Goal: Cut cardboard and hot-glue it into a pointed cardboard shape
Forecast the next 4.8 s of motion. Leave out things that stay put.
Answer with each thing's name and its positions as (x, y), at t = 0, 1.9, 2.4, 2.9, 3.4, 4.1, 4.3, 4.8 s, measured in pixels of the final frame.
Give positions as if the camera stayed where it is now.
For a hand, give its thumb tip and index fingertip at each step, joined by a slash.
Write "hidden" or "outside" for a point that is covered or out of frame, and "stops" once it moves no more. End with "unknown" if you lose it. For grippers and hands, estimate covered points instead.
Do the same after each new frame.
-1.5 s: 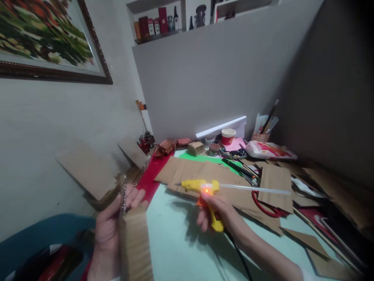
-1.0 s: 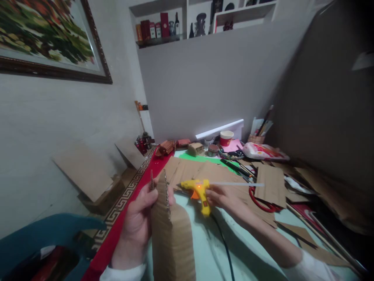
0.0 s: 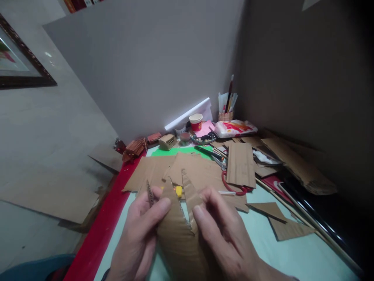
folded cardboard piece with pointed flaps: (180, 238) (191, 245) (198, 248) (207, 250) (199, 253) (191, 256) (192, 262) (192, 264)
right hand: (195, 203)/(201, 223) (200, 219)/(230, 247) (206, 210)/(205, 210) (213, 206)/(207, 211) (202, 211)/(198, 212) (197, 219)/(193, 216) stops

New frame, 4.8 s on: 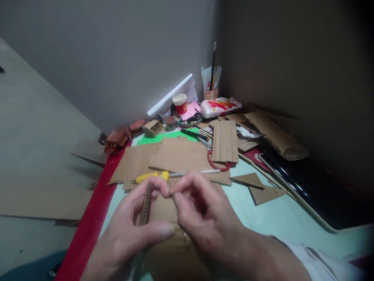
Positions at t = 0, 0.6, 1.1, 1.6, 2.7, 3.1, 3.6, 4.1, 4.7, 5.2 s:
folded cardboard piece with pointed flaps: (168, 244) (166, 242) (168, 229) (170, 229) (167, 237) (170, 237) (169, 237) (172, 239) (161, 216) (154, 210)
left hand: (177, 220)/(167, 198) (176, 216)/(166, 201) (183, 223)/(170, 203) (183, 217)/(165, 190) (168, 180)/(166, 194) (168, 177)/(169, 182) (170, 178)/(172, 192) (171, 177)/(173, 195) (147, 173)/(149, 187) (131, 173)/(138, 185)
right hand: (174, 199)/(170, 199) (175, 198)/(173, 200) (178, 200)/(180, 198) (177, 203)/(181, 201) (177, 195)/(176, 199) (180, 194)/(176, 198) (179, 194)/(174, 198) (178, 192)/(174, 196) (169, 220)/(168, 193) (168, 213)/(162, 190)

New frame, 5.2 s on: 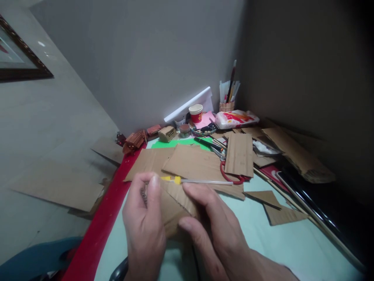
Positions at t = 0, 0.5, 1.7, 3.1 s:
right hand: (187, 215)/(184, 192) (181, 223)/(181, 196) (180, 221)/(175, 200) (182, 217)/(176, 198)

